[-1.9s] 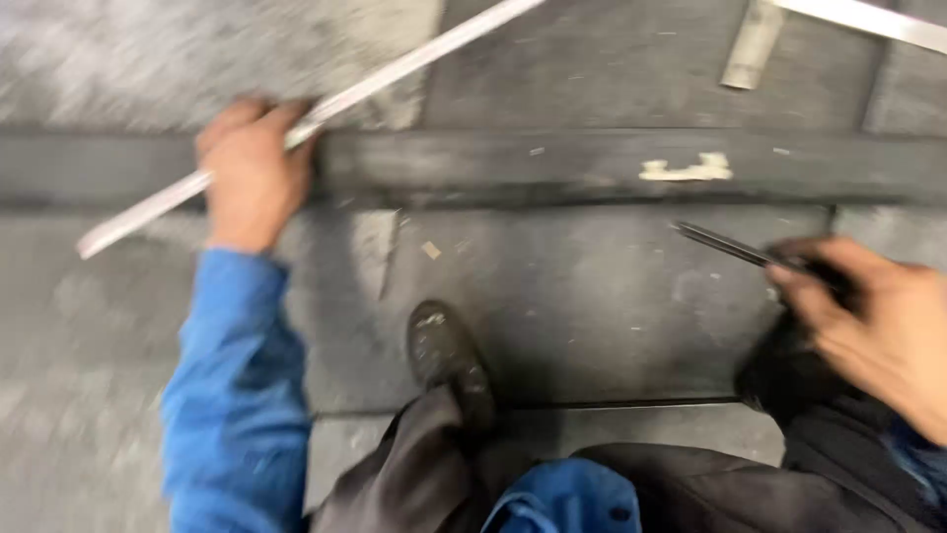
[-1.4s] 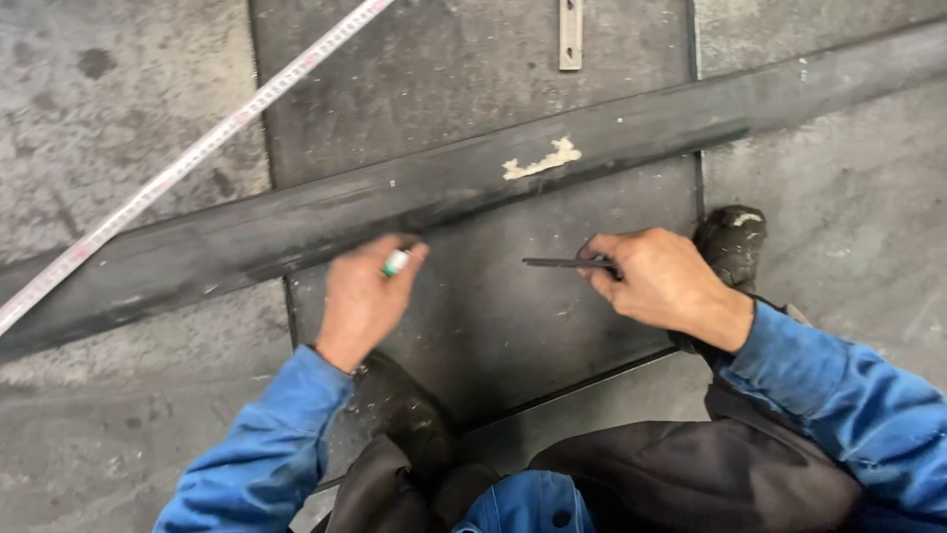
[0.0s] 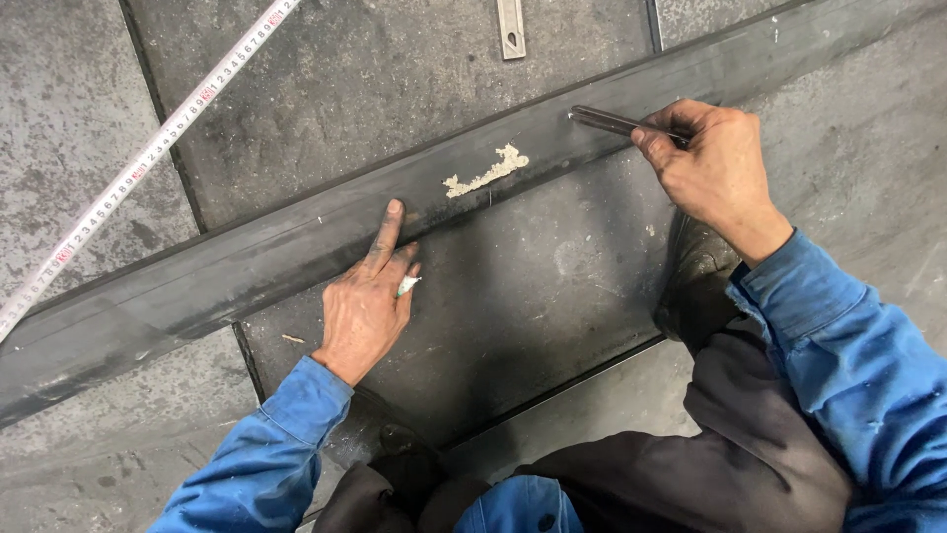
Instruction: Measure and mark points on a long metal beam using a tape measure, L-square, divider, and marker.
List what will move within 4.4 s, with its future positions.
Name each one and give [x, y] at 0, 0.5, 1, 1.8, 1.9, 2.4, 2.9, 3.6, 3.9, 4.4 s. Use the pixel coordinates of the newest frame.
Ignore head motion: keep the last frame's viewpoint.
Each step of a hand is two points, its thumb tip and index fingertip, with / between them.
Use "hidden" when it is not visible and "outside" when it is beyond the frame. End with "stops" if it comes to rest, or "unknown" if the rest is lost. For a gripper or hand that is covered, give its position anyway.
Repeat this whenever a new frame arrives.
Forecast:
metal divider: [633, 127] [632, 127] [630, 127] [606, 111] [597, 116] [606, 111] [616, 122] [614, 128] [604, 128] [601, 102]
green and white marker: [407, 286] [408, 285] [407, 284] [404, 288] [405, 288] [459, 236] [611, 143] [607, 146] [516, 157] [445, 187]
left hand: [412, 265]/[413, 248] [409, 271]/[407, 253] [408, 271]/[408, 254] [401, 271]/[402, 254] [401, 271]/[403, 251] [463, 222]/[460, 210] [591, 144]/[600, 122] [580, 139]/[588, 123] [521, 159]/[520, 137] [449, 188]/[448, 165]
right hand: [649, 140]/[649, 129] [648, 137]/[652, 132] [647, 138]/[650, 129] [655, 116]/[653, 108] [644, 119]/[641, 109] [627, 108]/[634, 110] [633, 118]/[633, 113] [638, 148]/[648, 133] [623, 138]/[652, 144] [621, 82]/[604, 86]

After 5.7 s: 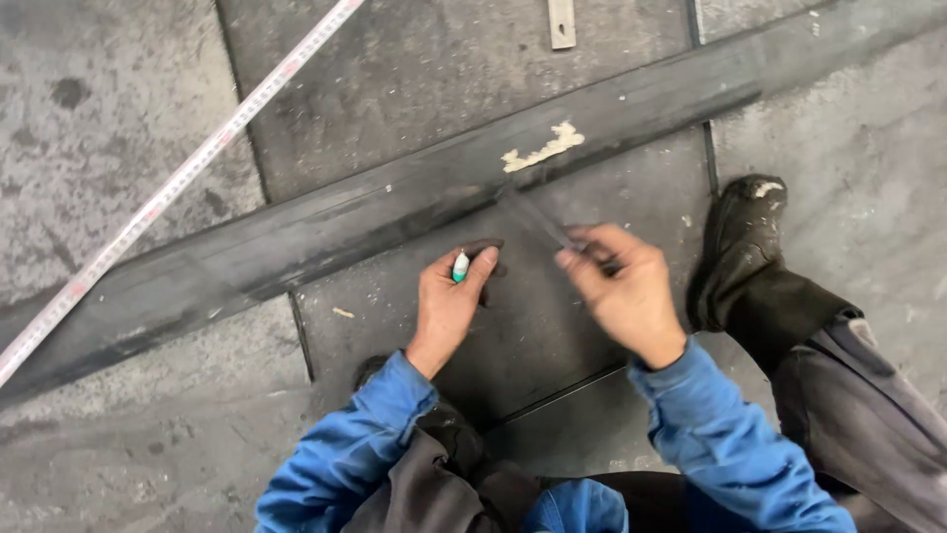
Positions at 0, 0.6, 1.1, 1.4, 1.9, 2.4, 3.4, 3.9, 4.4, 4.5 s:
metal divider: [558, 234] [431, 212] [413, 201] [409, 200] [411, 191] [358, 191] [405, 197] [370, 205] [345, 185] [362, 184]
green and white marker: [460, 268] [385, 232] [383, 232] [384, 232] [385, 231] [389, 243] [381, 231] [362, 249] [364, 253] [365, 261]
left hand: [495, 254]/[493, 257] [406, 205]/[418, 211] [398, 203]/[415, 204] [399, 204]/[416, 204] [399, 208]/[415, 201] [409, 224]/[422, 220] [388, 200]/[407, 209] [369, 223]/[391, 237] [374, 231]/[393, 247] [374, 236]/[391, 251]
right hand: [566, 255]/[573, 236] [448, 231]/[441, 219] [441, 216]/[430, 208] [437, 214]/[423, 205] [444, 201]/[435, 183] [393, 182]/[398, 183] [420, 219]/[402, 185] [411, 226]/[396, 208] [349, 179]/[362, 191] [361, 170]/[364, 172]

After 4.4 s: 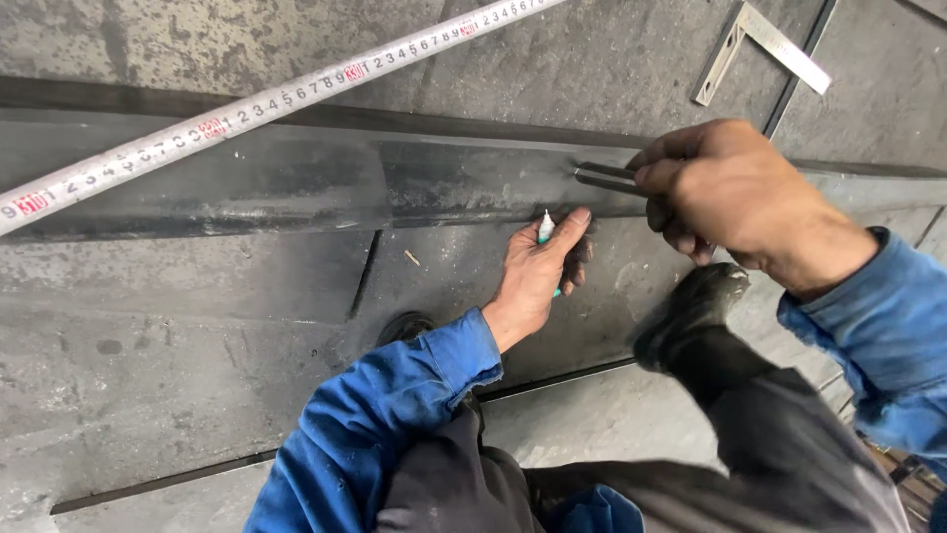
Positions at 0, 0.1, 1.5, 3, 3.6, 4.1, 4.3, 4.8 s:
white measuring tape strip: [318, 86] [318, 86] [318, 86] outside outside outside outside [85, 279]
metal divider: [624, 179] [638, 187] [521, 142] hidden outside outside stops
green and white marker: [546, 234] [545, 242] outside hidden hidden [4, 398] [125, 372] [249, 289]
left hand: [581, 221]/[581, 242] [578, 226]/[579, 246] outside/[217, 523] unknown
right hand: [652, 182]/[631, 192] [666, 180]/[636, 173] [541, 169]/[537, 141] [210, 414]/[243, 368] [26, 365]/[31, 333] outside/[22, 360] [89, 396]/[124, 349] [256, 307]/[248, 289]

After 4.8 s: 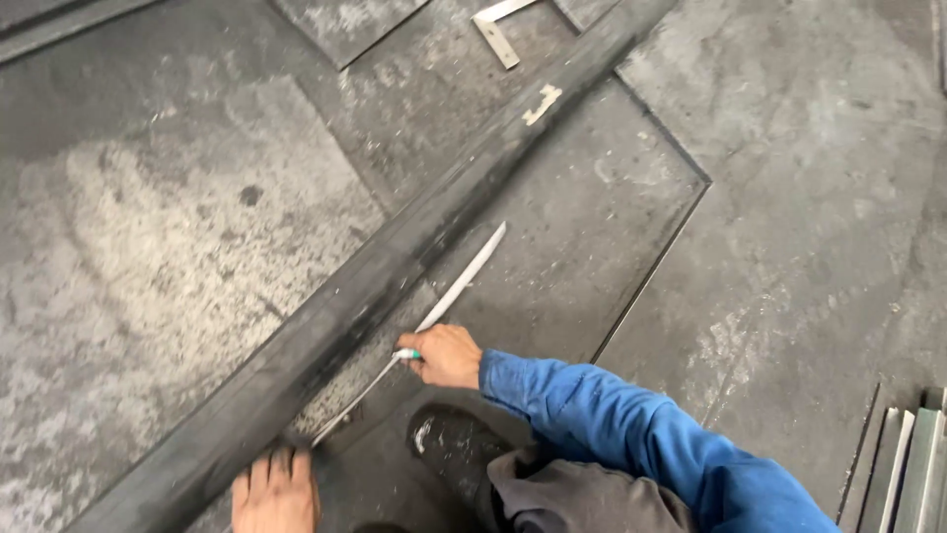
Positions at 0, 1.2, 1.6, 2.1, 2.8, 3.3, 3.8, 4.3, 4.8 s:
white measuring tape strip: [348, 409] [107, 530] outside [111, 532] [119, 526] [122, 519] [123, 516] outside outside
green and white marker: [408, 354] [373, 266] [377, 266] [381, 265] [389, 255] [401, 245] [408, 241] [386, 262] [382, 244]
left hand: [301, 465]/[297, 448] outside outside outside outside outside outside outside outside
right hand: [419, 360]/[408, 355] [360, 278]/[359, 272] [362, 279]/[361, 274] [365, 280]/[363, 273] [376, 270]/[373, 260] [384, 260]/[383, 253] [391, 257]/[388, 247] [372, 277]/[360, 258] [371, 269]/[367, 247]

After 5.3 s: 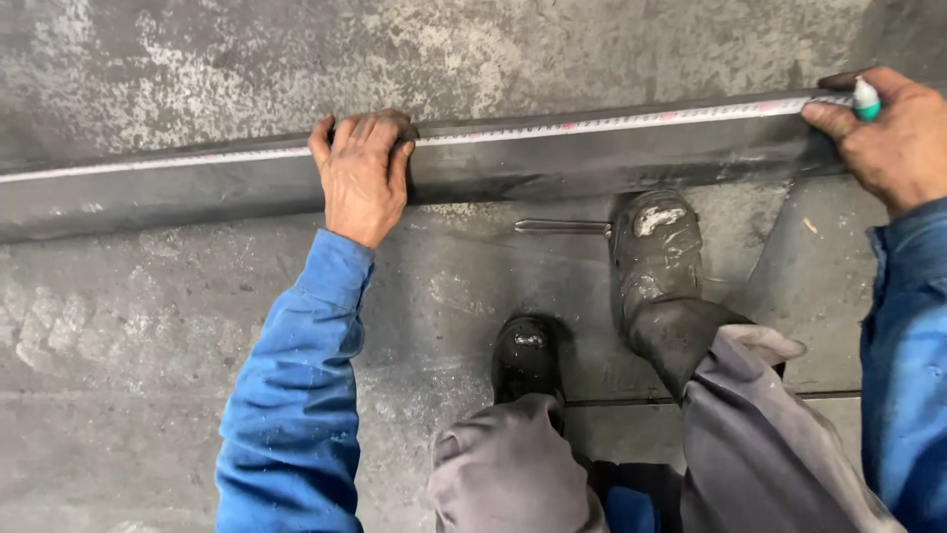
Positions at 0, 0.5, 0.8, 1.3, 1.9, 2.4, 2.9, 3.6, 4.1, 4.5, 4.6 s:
white measuring tape strip: [426, 142] [433, 136] [439, 132] [445, 131] [425, 133] [436, 131] stops
green and white marker: [866, 99] [871, 100] [871, 100] [873, 102] [605, 181] [562, 213] [554, 184] [567, 186] [602, 166] [850, 93] [843, 96]
right hand: [819, 113]/[836, 85] [821, 115]/[838, 86] [817, 116]/[841, 82] [810, 113]/[853, 84] [585, 232]/[580, 176] [540, 230]/[538, 194] [535, 198]/[545, 176] [547, 198]/[558, 178] [585, 175]/[589, 148] [811, 102]/[839, 58] [805, 102]/[834, 62]

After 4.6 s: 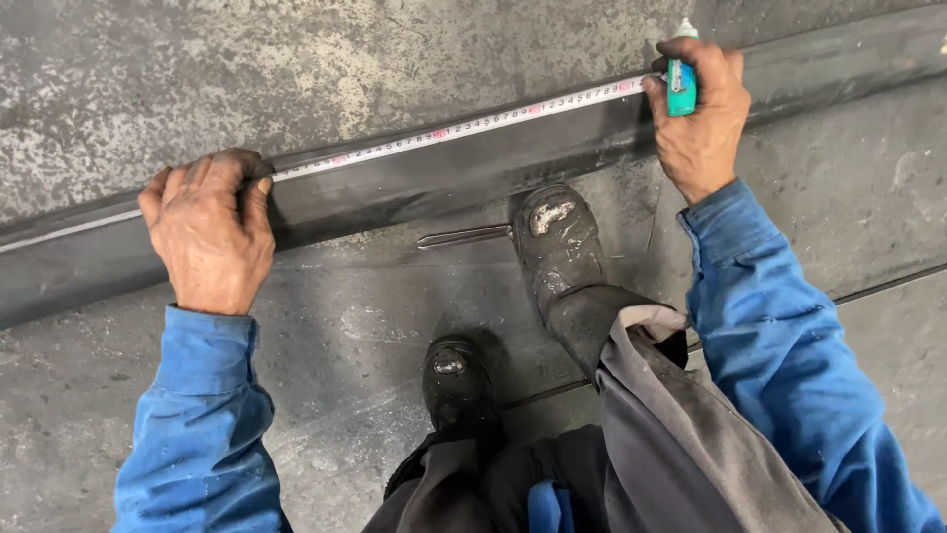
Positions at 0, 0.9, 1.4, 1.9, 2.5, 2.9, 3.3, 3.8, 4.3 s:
white measuring tape strip: [293, 173] [295, 172] [295, 173] [281, 178] [276, 183] [275, 185] [272, 184] [275, 182] [290, 171]
green and white marker: [682, 78] [687, 78] [680, 82] [655, 78] [376, 167] [372, 170] [373, 172] [403, 178] [458, 355]
right hand: [653, 87]/[667, 47] [654, 94]/[664, 52] [649, 94]/[658, 59] [624, 83]/[638, 35] [363, 185]/[358, 168] [361, 187]/[350, 170] [364, 187]/[352, 170] [389, 194]/[386, 174] [443, 366]/[430, 354]

